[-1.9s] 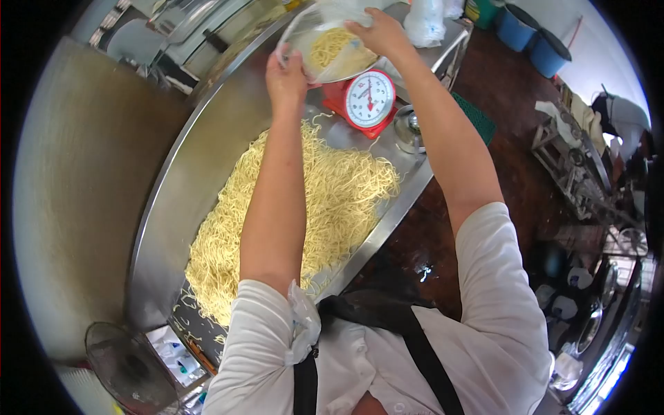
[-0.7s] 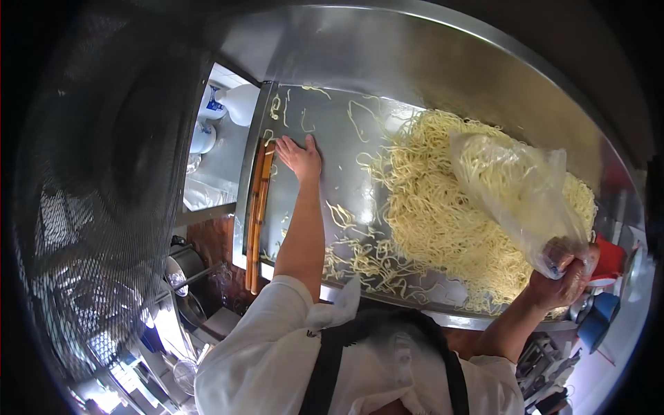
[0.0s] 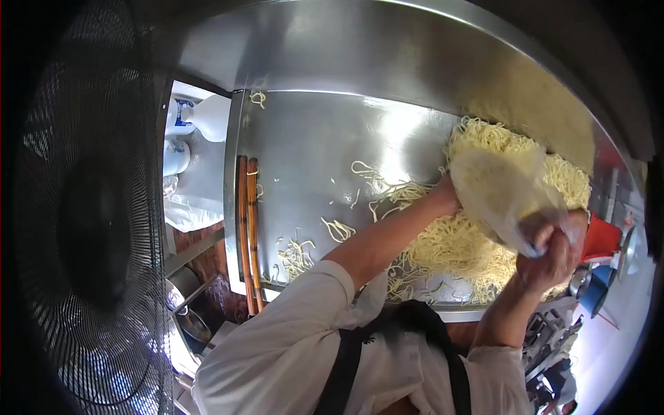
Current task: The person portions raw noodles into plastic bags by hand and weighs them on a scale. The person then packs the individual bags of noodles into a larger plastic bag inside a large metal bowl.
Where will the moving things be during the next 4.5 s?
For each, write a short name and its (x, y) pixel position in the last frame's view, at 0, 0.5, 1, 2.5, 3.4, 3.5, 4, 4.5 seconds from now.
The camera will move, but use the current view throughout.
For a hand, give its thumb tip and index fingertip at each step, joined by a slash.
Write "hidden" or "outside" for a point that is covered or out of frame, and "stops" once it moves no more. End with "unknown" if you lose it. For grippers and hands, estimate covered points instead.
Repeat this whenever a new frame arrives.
clear plastic noodle bag: (500, 197) (361, 132) (405, 209) (293, 115) (331, 135) stops
clear plastic noodle bag: (368, 299) (368, 299) hidden (441, 376) (521, 368) (532, 371) (508, 358) (476, 336)
left hand: (476, 197)/(483, 175) (312, 218)/(296, 208) (460, 235)/(453, 212) (243, 48)/(256, 44) (499, 272)/(495, 260) (538, 299)/(531, 281) (495, 299)/(493, 291) (421, 283)/(434, 283)
right hand: (561, 228)/(558, 227) (403, 102)/(400, 86) (437, 362)/(424, 359) (479, 334)/(475, 331) (543, 333)/(542, 329) (549, 326)/(548, 323) (510, 322)/(518, 305) (480, 301)/(483, 288)

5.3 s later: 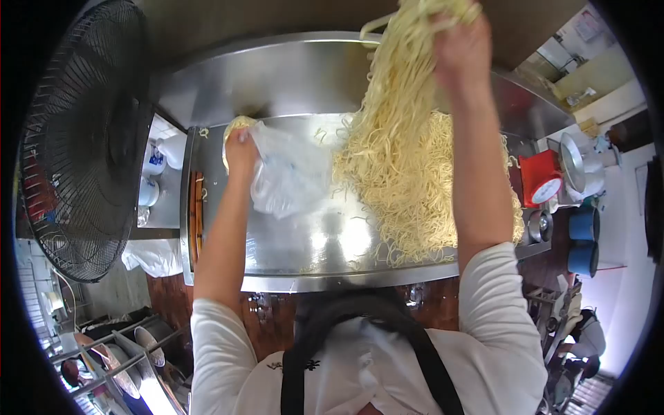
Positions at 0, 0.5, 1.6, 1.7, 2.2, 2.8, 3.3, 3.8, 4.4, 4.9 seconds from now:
clear plastic noodle bag: (289, 171) (402, 69) (310, 174) (309, 175) (311, 195) (281, 205) (263, 206) (278, 207) (298, 204) (299, 221)
left hand: (248, 135)/(248, 132) (338, 80)/(326, 83) (319, 198)/(317, 198) (334, 202)/(335, 202) (338, 195)/(338, 176) (282, 216)/(280, 198) (278, 219)/(281, 203) (309, 222)/(311, 218) (287, 196)/(289, 197) (313, 215)/(309, 199)
right hand: (433, 4)/outside (345, 147)/(343, 108) (340, 184)/(326, 169) (323, 184)/(313, 168) (356, 203)/(346, 178) (384, 148)/(378, 129) (386, 139)/(378, 131) (276, 190)/(273, 194) (298, 211)/(288, 202) (331, 211)/(316, 193)

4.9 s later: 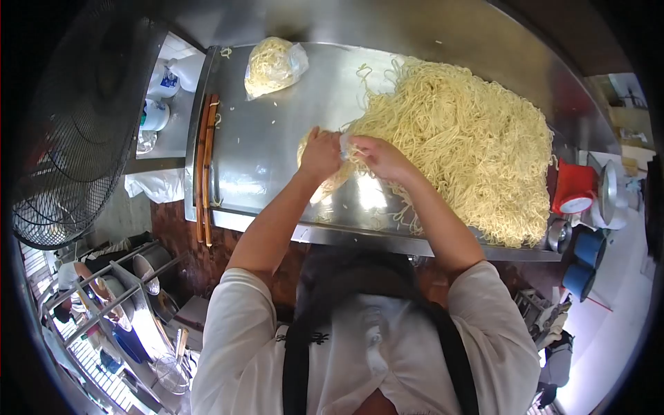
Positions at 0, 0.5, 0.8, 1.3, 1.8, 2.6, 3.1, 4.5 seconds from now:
clear plastic noodle bag: (326, 166) (322, 189) (325, 183) (326, 165) (314, 151) (312, 162) (315, 166) (615, 201)
left hand: (343, 160)/(341, 141) (328, 170)/(318, 159) (333, 169)/(323, 157) (323, 165)/(326, 143) (289, 159)/(289, 151) (325, 172)/(330, 165) (318, 185)/(317, 184) (635, 215)/(632, 214)
right hand: (366, 162)/(353, 137) (344, 134)/(345, 126) (371, 113)/(370, 104) (447, 82)/(448, 77) (325, 186)/(330, 159) (326, 192)/(330, 177) (339, 174)/(342, 176) (616, 281)/(618, 276)

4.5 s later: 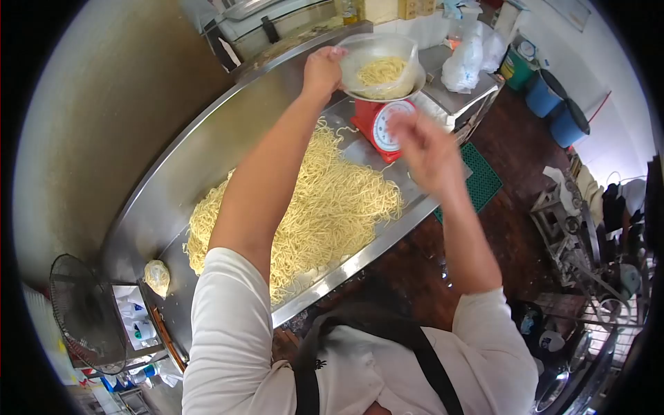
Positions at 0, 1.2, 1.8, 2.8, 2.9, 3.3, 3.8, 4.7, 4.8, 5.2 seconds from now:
clear plastic noodle bag: (380, 68) (387, 62) (387, 62) (387, 62) (387, 62) (387, 62) (387, 62) (380, 61) (377, 63) (319, 163)
handful of yellow noodles: hidden hidden (210, 248) (186, 209) (202, 183) (266, 202) (321, 63) (380, 54) (373, 54) hidden
left hand: (340, 47)/(348, 53) (281, 192)/(273, 182) (204, 239)/(205, 238) (167, 205)/(184, 199) (217, 218)/(230, 216) (260, 162)/(261, 162) (262, 231)/(258, 237) (337, 21)/(343, 26) (329, 16)/(335, 22) (250, 136)/(257, 142)
right hand: (398, 132)/(394, 122) (402, 230)/(400, 224) (218, 250)/(213, 228) (184, 214)/(187, 217) (193, 184)/(195, 189) (253, 200)/(251, 183) (319, 53)/(310, 54) (405, 26)/(400, 16) (409, 33)/(401, 24) (325, 124)/(327, 124)

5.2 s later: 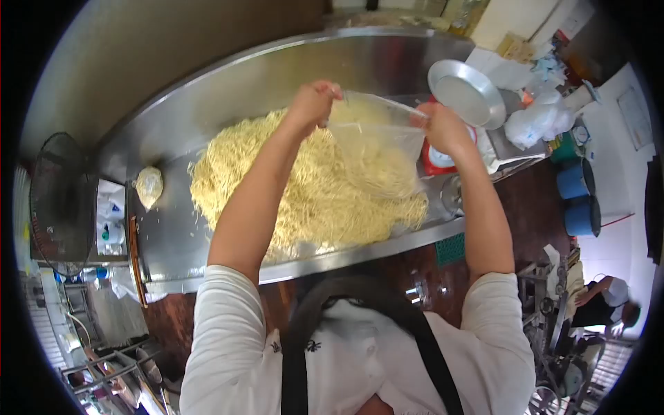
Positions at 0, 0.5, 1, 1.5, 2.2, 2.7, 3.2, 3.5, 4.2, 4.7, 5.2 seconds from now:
clear plastic noodle bag: (378, 147) (315, 186) (164, 200) (152, 213) (153, 219) stops
clear plastic noodle bag: hidden hidden hidden hidden hidden (561, 101) (515, 129) (365, 281) (201, 306) (181, 277) (133, 147)
left hand: (334, 89)/(339, 99) (251, 161)/(256, 166) (100, 202)/(107, 201) (125, 192)/(128, 192) (373, 188)/(371, 182) (418, 172)/(410, 170) (411, 187)/(410, 188) (315, 248)/(317, 211) (174, 306)/(184, 299) (158, 267)/(164, 267) (122, 152)/(126, 157)
right hand: (416, 119)/(415, 118) (329, 164)/(325, 162) (134, 180)/(139, 175) (248, 231)/(245, 220) (550, 131)/(551, 127) (558, 101)/(557, 97) (539, 141)/(520, 126) (370, 208)/(339, 220) (210, 206)/(197, 193) (178, 163)/(171, 146) (95, 124)/(95, 112)

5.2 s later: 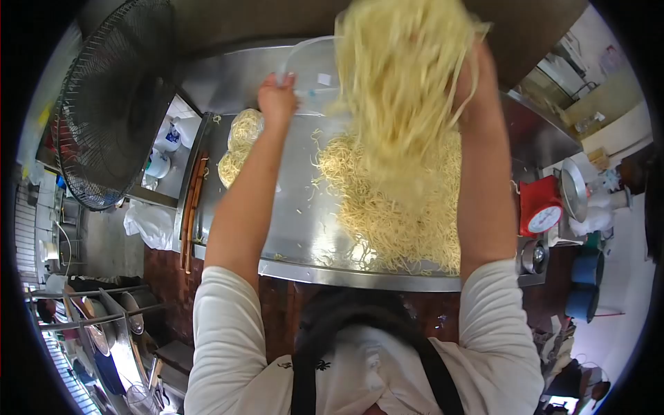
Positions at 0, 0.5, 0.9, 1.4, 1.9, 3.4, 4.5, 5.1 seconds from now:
clear plastic noodle bag: (313, 78) (319, 177) (318, 187) (304, 196) (316, 207) (317, 200) (303, 219) (307, 225)
left hand: (293, 73)/(290, 83) (305, 205)/(309, 198) (317, 215)/(318, 210) (325, 215)/(322, 214) (338, 210)/(336, 190) (308, 207)/(305, 198) (308, 237)/(306, 217) (280, 213)/(283, 217)
right hand: (449, 35)/(430, 13) (321, 182)/(322, 173) (313, 196)/(315, 177) (326, 211)/(322, 196) (332, 218)/(327, 198) (342, 203)/(337, 191) (450, 133)/(447, 133) (308, 192)/(303, 181)

